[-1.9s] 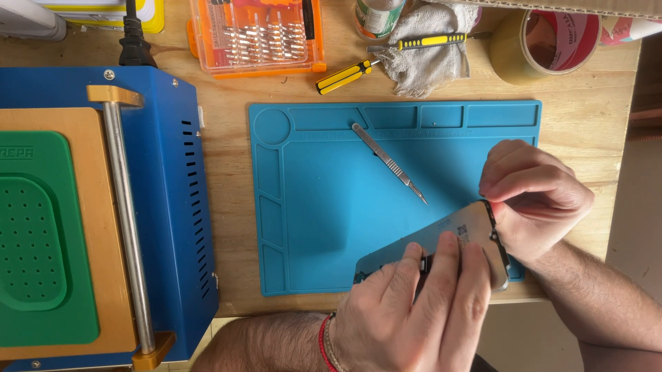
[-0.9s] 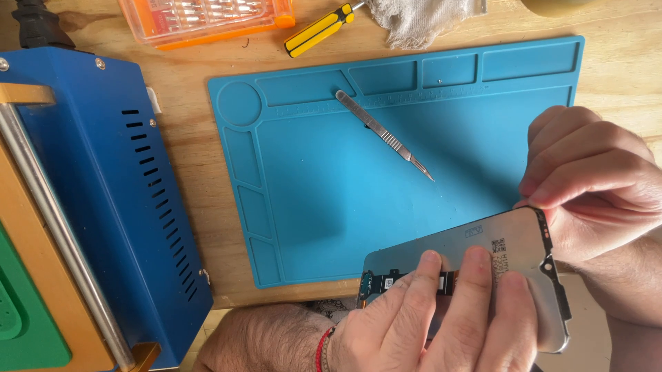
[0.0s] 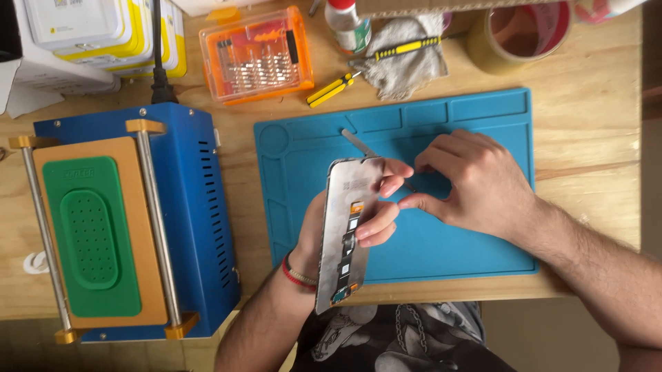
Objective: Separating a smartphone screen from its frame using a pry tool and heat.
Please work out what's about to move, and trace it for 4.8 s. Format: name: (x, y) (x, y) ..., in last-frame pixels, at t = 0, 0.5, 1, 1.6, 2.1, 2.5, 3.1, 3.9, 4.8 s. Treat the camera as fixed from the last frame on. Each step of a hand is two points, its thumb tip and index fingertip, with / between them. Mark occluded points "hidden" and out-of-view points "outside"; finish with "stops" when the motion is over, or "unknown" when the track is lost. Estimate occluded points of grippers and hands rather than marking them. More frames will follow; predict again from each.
smartphone screen with flex cable: (346, 234) (354, 238) (376, 246) (386, 253) (390, 247) (391, 249) (394, 256) (394, 253) (389, 253)
metal scalpel: (362, 146) (378, 152) (387, 168) (512, 123) (514, 122) (514, 117) (536, 129) (527, 127) (521, 131)
left hand: (371, 178)/(408, 176) (329, 189)/(431, 171) (361, 261)/(452, 217) (416, 216)/(467, 231) (417, 228)/(454, 241) (415, 225)/(472, 235) (422, 235)/(472, 253) (418, 227)/(474, 249) (420, 228)/(466, 233)
right hand: (400, 200)/(419, 174) (403, 172)/(410, 162) (419, 179)/(413, 167) (485, 167)/(499, 152) (454, 191)/(457, 184) (456, 188)/(457, 182) (468, 195)/(462, 206) (465, 189)/(460, 189) (462, 192)/(473, 191)

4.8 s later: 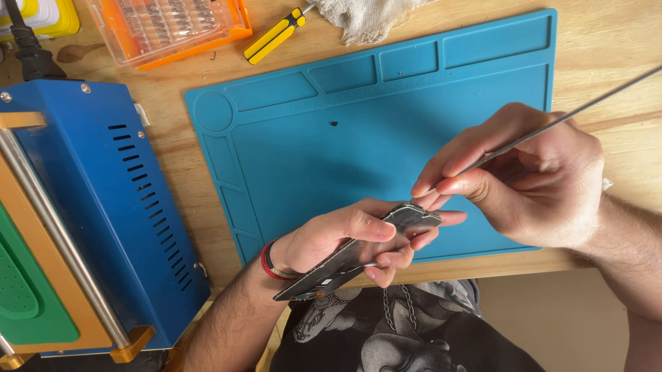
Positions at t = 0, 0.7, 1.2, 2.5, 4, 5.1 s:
smartphone screen with flex cable: (359, 255) (359, 255) (360, 257) (357, 254) (334, 201) (314, 191)
metal scalpel: (540, 131) (532, 140) (551, 154) (474, 171) hidden (398, 225)
left hand: (393, 232)/(456, 220) (393, 231)/(459, 222) (408, 233)/(457, 226) (409, 230)/(450, 226) (298, 140)/(387, 121) (236, 142)/(317, 120)
right hand: (449, 180)/(465, 178) (445, 188)/(461, 188) (457, 186)/(439, 184) (468, 189)/(448, 202) unknown

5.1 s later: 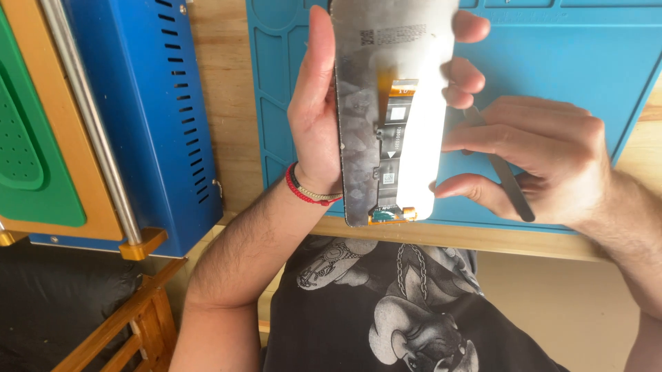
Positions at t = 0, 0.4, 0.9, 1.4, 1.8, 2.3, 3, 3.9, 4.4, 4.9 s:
smartphone screen with flex cable: (393, 109) (392, 112) (393, 115) (403, 107) (442, 47) (478, 82) (471, 72) (481, 80) (467, 104) (473, 107)
metal scalpel: (496, 160) (499, 156) (495, 80) (471, 17) stops
left hand: (318, 23)/(428, 14) (314, 25)/(403, 35) (313, 17)/outside (317, 8)/outside (369, 15)/(507, 10) (414, 26)/(528, 66) (405, 18)/(536, 50) (417, 34)/(539, 44) (424, 50)/(538, 55) (442, 62)/(539, 75)
right hand: (442, 195)/(450, 143) (442, 182)/(450, 140) (516, 86)/(479, 82) (459, 164)/(447, 149) (479, 110)/(489, 103) (492, 59)/(510, 37) (563, 31)/outside (566, 32)/outside (550, 48)/(551, 27) (552, 37)/(554, 25)

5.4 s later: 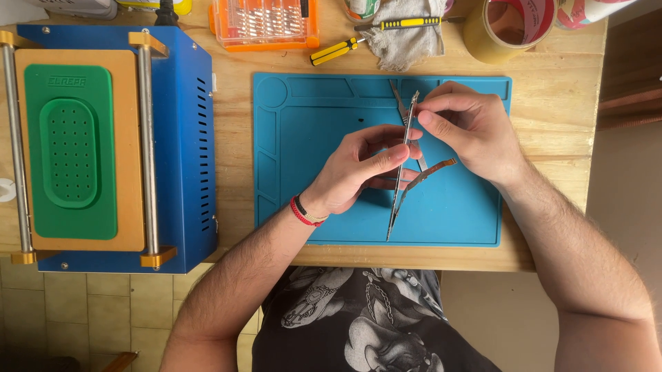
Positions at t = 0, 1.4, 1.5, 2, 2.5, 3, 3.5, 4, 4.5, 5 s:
smartphone screen with flex cable: (401, 167) (393, 147) (394, 146) (396, 147) (397, 149) (396, 147) (399, 149) (398, 150) (400, 143) (398, 144)
left hand: (408, 149)/(419, 136) (392, 201)/(385, 129) (392, 201)/(385, 129) (405, 198)/(387, 128) (405, 194)/(388, 128) (404, 193)/(387, 128) (400, 191)/(389, 129) (400, 192)/(392, 128) (405, 197)/(375, 122) (404, 195)/(372, 121)
right hand: (417, 115)/(412, 110) (404, 162)/(399, 88) (404, 162)/(398, 88) (403, 171)/(402, 88) (404, 175)/(400, 89) (402, 174)/(400, 87) (399, 174)/(403, 85) (402, 175)/(408, 85) (409, 181)/(399, 84) (407, 180)/(396, 83)

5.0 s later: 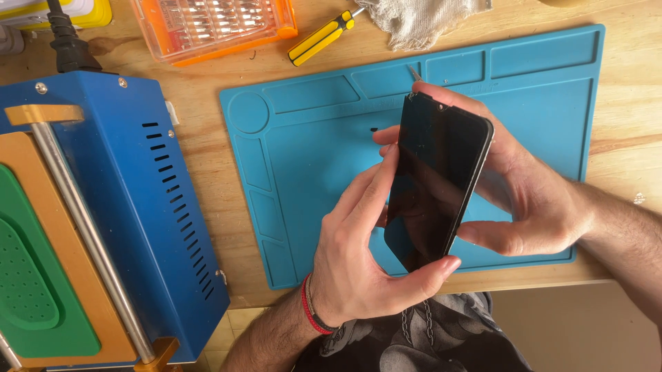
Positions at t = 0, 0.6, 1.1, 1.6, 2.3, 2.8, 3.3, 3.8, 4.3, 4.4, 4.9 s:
smartphone screen with flex cable: (435, 184) (436, 186) (420, 208) (431, 227) (477, 242) (466, 235) (462, 227) (437, 201) (445, 219) (435, 214) (478, 205)
left hand: (451, 260)/(391, 149) (452, 262)/(396, 146) (430, 290)/(425, 159) (435, 326)/(451, 196) (454, 344)/(480, 197) (424, 307)/(473, 233) (430, 294)/(473, 225) (442, 249)/(438, 167) (452, 251)/(450, 167) (441, 224)/(448, 162) (503, 273)/(456, 115)
right hand: (454, 235)/(423, 87) (455, 241)/(430, 85) (463, 246)/(448, 88) (481, 262)/(481, 109) (479, 241)/(501, 139) (497, 231)/(535, 125) (499, 221)/(520, 137) (458, 235)/(476, 151) (462, 223)/(493, 126) (452, 221)/(483, 127) (516, 244)/(507, 140)

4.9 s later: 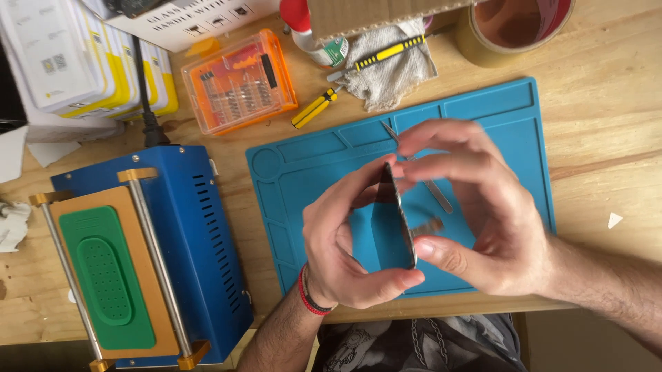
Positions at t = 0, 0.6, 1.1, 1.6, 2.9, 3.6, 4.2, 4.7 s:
smartphone screen with flex cable: (395, 222) (369, 247) (372, 248) (371, 251) (371, 254) (373, 256) (362, 233) (332, 228)
left hand: (414, 269)/(386, 161) (378, 300)/(355, 192) (385, 295)/(356, 194) (381, 299)/(353, 197) (382, 302)/(357, 198) (382, 301)/(359, 197) (396, 268)/(345, 189) (376, 245)/(289, 195)
right hand: (418, 247)/(405, 177) (373, 305)/(356, 193) (387, 295)/(367, 195) (384, 297)/(364, 200) (381, 302)/(362, 201) (385, 308)/(364, 207) (389, 283)/(402, 242) (423, 276)/(433, 261)

